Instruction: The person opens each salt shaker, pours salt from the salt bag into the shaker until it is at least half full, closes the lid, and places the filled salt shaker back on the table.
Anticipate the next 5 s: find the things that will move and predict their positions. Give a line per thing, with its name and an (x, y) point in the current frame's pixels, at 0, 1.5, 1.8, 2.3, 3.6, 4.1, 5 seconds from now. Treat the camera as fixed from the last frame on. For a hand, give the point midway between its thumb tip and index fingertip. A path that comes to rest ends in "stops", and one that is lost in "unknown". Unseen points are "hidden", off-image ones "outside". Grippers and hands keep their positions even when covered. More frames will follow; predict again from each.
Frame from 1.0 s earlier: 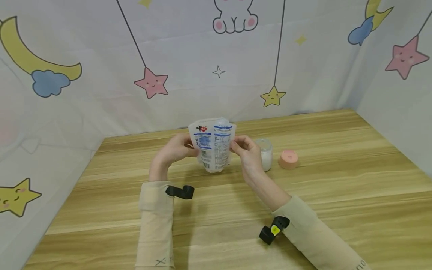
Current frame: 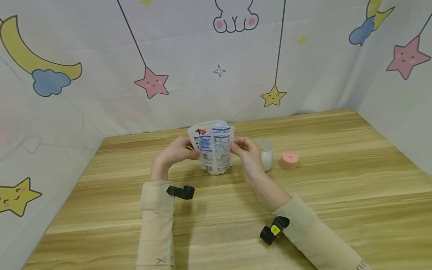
left hand: (198, 152) (195, 142) (193, 139) (189, 129) (188, 115) (195, 114) (211, 114)
right hand: (227, 142) (229, 137) (231, 135) (237, 127) (250, 114) (246, 123) (261, 134)

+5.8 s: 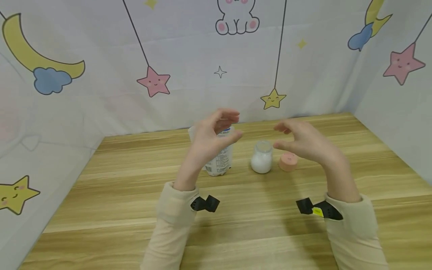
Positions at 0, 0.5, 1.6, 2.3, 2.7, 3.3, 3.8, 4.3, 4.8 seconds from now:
left hand: (237, 124) (251, 133) (258, 147) (260, 147) (260, 148) (260, 150) stops
right hand: (269, 137) (269, 143) (276, 153) (277, 154) (277, 156) (279, 156) (279, 156) (279, 155) (279, 150)

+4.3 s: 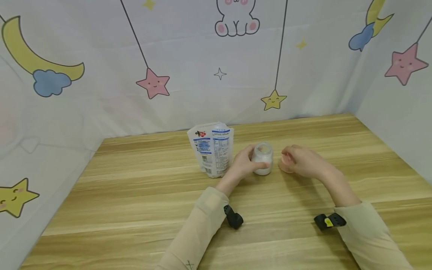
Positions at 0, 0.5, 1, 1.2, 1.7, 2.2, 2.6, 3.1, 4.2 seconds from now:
pink salt shaker lid: (288, 162) (290, 156) (287, 149) (286, 147) (284, 141) (276, 139) (269, 142) (268, 143) (265, 144)
right hand: (280, 157) (280, 152) (275, 146) (275, 144) (273, 140) (269, 138) (263, 140) (259, 142) (257, 142)

